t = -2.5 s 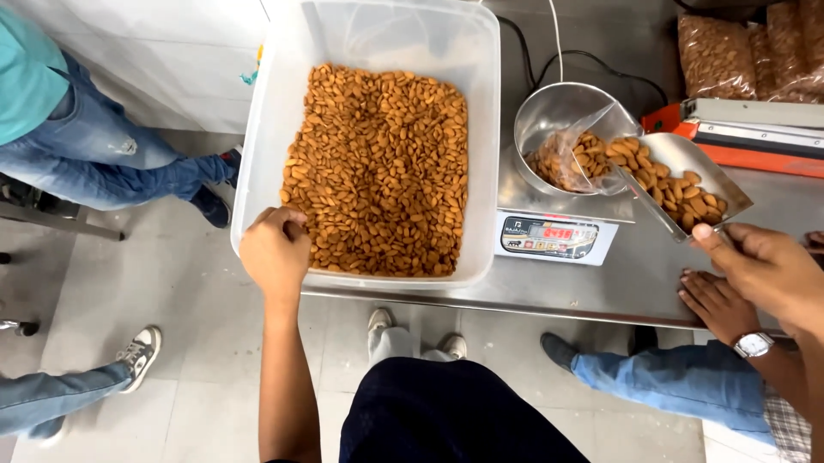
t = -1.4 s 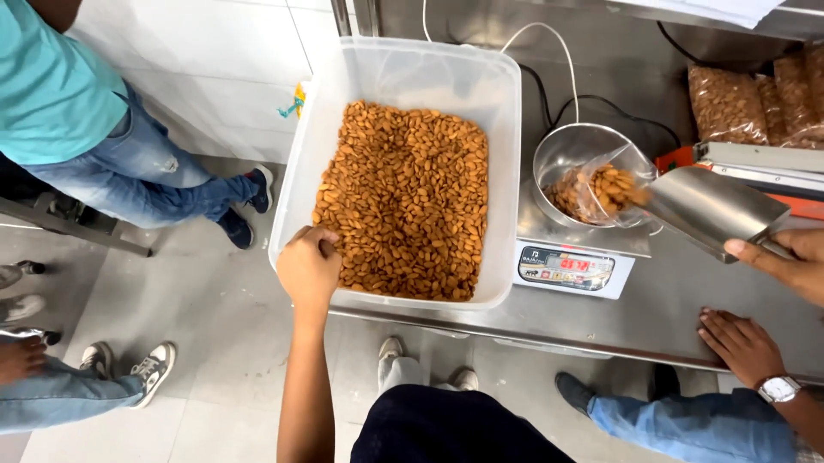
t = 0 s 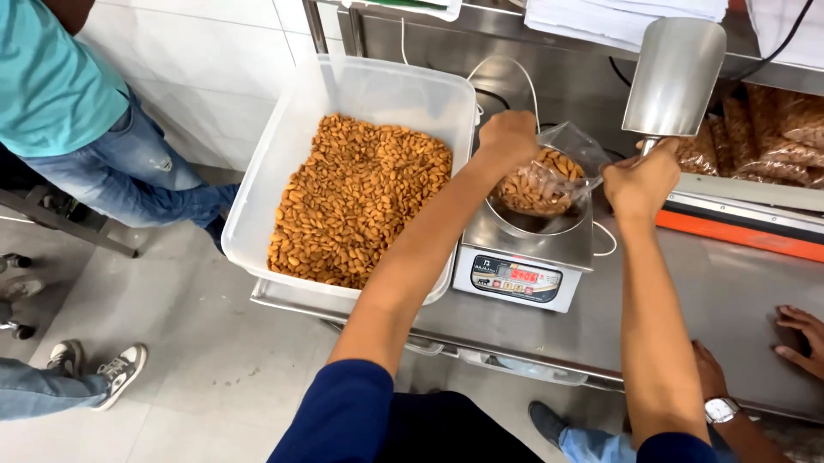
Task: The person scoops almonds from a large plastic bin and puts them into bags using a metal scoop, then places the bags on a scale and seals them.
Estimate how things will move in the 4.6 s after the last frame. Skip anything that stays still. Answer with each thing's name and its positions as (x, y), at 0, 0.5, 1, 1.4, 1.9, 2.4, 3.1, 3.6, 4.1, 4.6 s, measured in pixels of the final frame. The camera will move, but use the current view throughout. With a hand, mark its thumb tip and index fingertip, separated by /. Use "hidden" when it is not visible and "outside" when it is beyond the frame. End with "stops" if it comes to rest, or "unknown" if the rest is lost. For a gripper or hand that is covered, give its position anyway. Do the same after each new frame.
metal scoop: (673, 80) (655, 107) (616, 126) (419, 186) (383, 166) (390, 169) (401, 175) (425, 244) (365, 244) (341, 152)
large translucent plastic bin of almonds: (357, 180) (357, 180) (357, 180) (357, 180) (357, 162) (359, 156) (363, 165) (361, 159) (355, 154) (349, 159)
left hand: (526, 147)/(523, 134) (554, 157)/(527, 155) (543, 310)/(514, 288) (338, 229)/(320, 233) (328, 222)/(305, 237) (331, 240)/(303, 253) (340, 253)/(313, 264) (337, 259)/(305, 267) (334, 266)/(297, 269) (332, 270)/(293, 275)
right hand: (611, 163)/(643, 148) (581, 171)/(629, 171) (604, 171)/(609, 203) (432, 201)/(460, 222) (394, 182)/(417, 191) (450, 221)/(455, 218) (415, 188)/(434, 208) (433, 244)/(449, 247) (388, 244)/(396, 259) (368, 171)/(374, 194)

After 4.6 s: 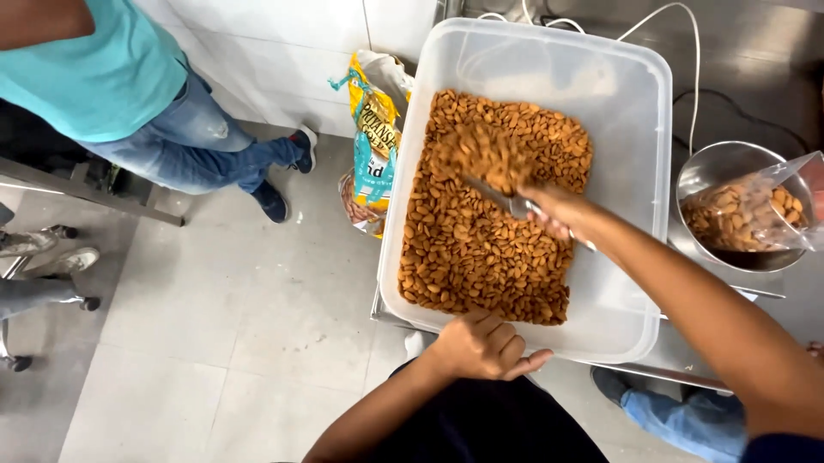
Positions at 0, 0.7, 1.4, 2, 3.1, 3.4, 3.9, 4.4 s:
metal scoop: (489, 167) (550, 178) (554, 209) (521, 206) (594, 154) (738, 234) outside outside
large translucent plastic bin of almonds: (528, 190) (522, 194) (548, 183) stops
left hand: (543, 351)/(494, 355) (524, 316)/(483, 324) (467, 264)/(445, 203) (501, 273)/(489, 240) (497, 275)/(473, 269) (496, 276)/(474, 277) (492, 268)/(462, 272) (492, 267)/(469, 264)
right hand: (524, 192)/(532, 223) (563, 184)/(601, 204) (565, 218)/(588, 227) (526, 212)/(536, 236) (618, 198)/(598, 227) (785, 294)/(763, 325) (820, 365)/(805, 341) (816, 362)/(804, 347)

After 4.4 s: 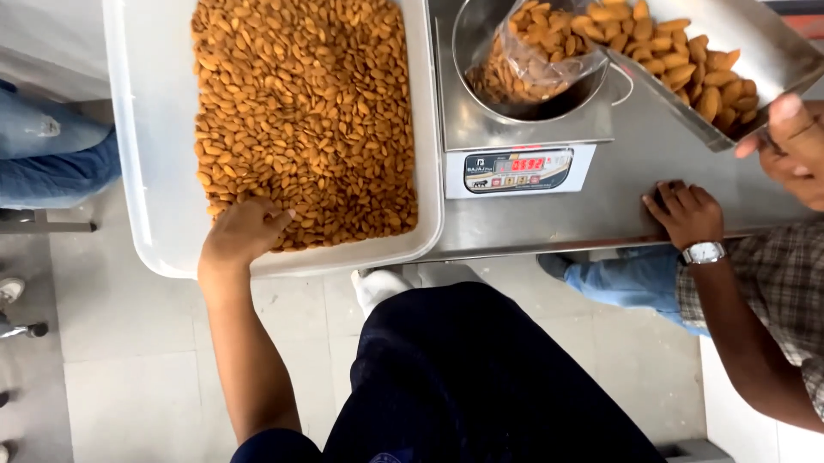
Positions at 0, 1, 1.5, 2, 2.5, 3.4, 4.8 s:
metal scoop: (702, 64) (732, 79) (723, 67) (722, 64) (721, 60) (448, 86) (558, 169)
left hand: (290, 214)/(276, 216) (293, 212)/(275, 216) (294, 211)/(276, 216) (292, 211)/(275, 215) (294, 210)/(278, 215) (234, 210)/(233, 210) (345, 156)/(353, 152)
right hand: (661, 204)/(649, 193) (660, 195)/(655, 186) (659, 200)/(655, 189) (657, 203)/(653, 192) (663, 197)/(665, 195) (438, 124)/(433, 116) (582, 224)/(586, 239)

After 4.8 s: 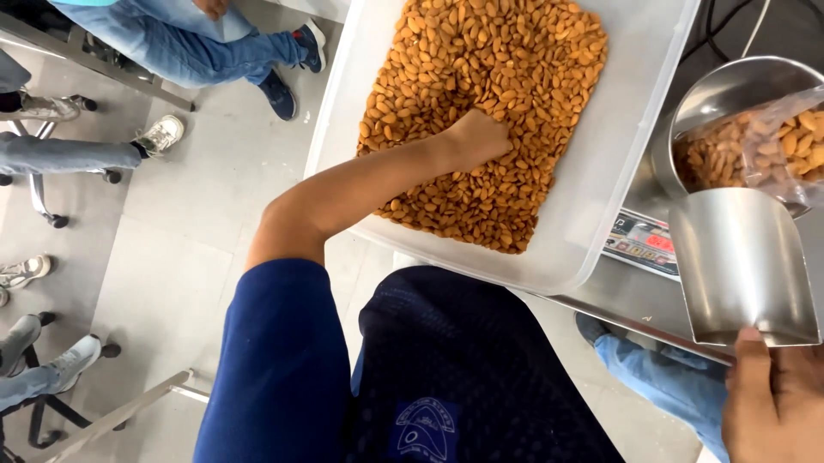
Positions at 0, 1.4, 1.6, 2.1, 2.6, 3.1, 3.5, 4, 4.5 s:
metal scoop: (743, 268) (790, 249) (749, 197) (674, 110) (574, 119) (551, 164) (527, 141) (499, 72) (517, 13)
large translucent plastic bin of almonds: (500, 103) (500, 103) (500, 103) (500, 103) (467, 100) (466, 110) (463, 102) (464, 92) (463, 100)
right hand: (751, 338)/(742, 351) (793, 338)/(782, 345) (760, 283)/(741, 310) (692, 187)/(706, 191) (579, 129)/(595, 103) (570, 160)/(581, 151) (541, 146)/(579, 149) (516, 89)/(540, 89) (532, 6)/(579, 13)

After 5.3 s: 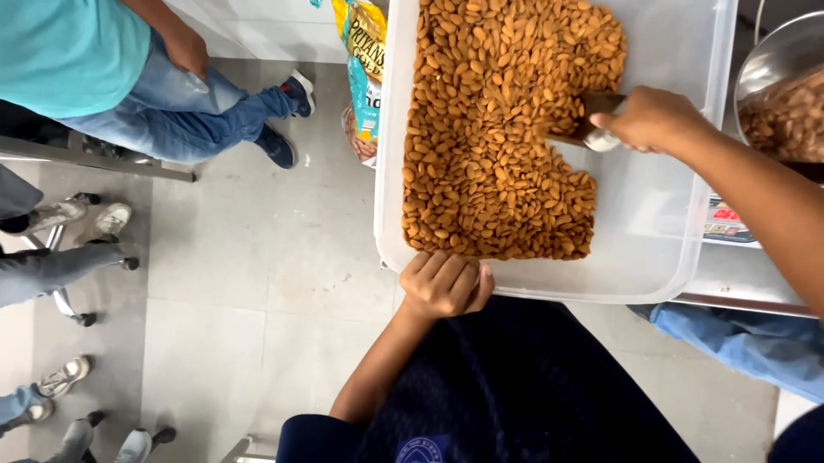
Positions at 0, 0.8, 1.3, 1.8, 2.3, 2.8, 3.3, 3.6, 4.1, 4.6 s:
metal scoop: (577, 120) (605, 64) (595, 189) (521, 150) (515, 57) (570, 55) (602, 170) (581, 163) (543, 64) (604, 123)
right hand: (593, 125)/(632, 144) (612, 73)/(647, 39) (609, 182)/(630, 170) (549, 158)/(567, 171) (551, 55)/(566, 68) (611, 48)/(633, 58) (613, 174)/(660, 171) (597, 171)/(646, 173) (575, 66)/(599, 80) (623, 125)/(634, 80)

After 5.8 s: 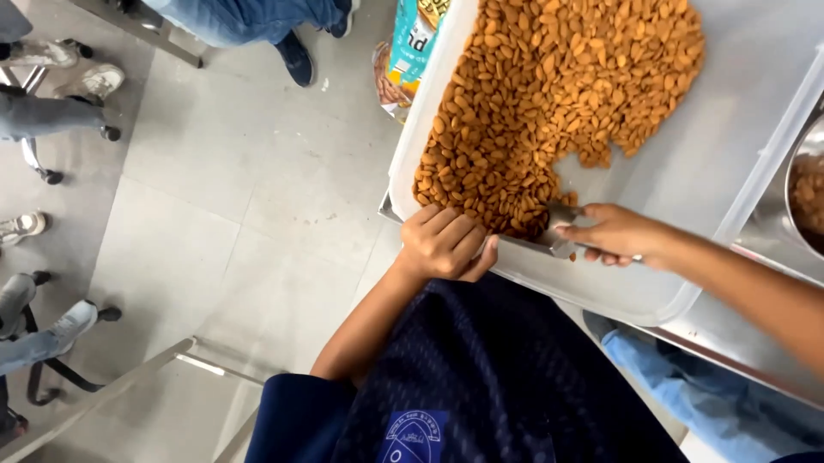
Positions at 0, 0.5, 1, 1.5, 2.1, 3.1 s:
metal scoop: (534, 226) (529, 183) (614, 67) (670, 65) (612, 189) (641, 259)
large translucent plastic bin of almonds: (612, 116) (621, 109) (599, 109) (594, 111) (591, 114) (529, 88)
left hand: (491, 231)/(475, 233) (491, 229)/(475, 235) (486, 222)/(473, 228) (480, 219)/(469, 224) (482, 221)/(467, 228) (564, 42)/(566, 41)
right hand: (557, 234)/(574, 227) (561, 188)/(568, 197) (658, 82)/(649, 109) (736, 77)/(715, 112) (635, 213)/(657, 155) (654, 330)/(718, 282)

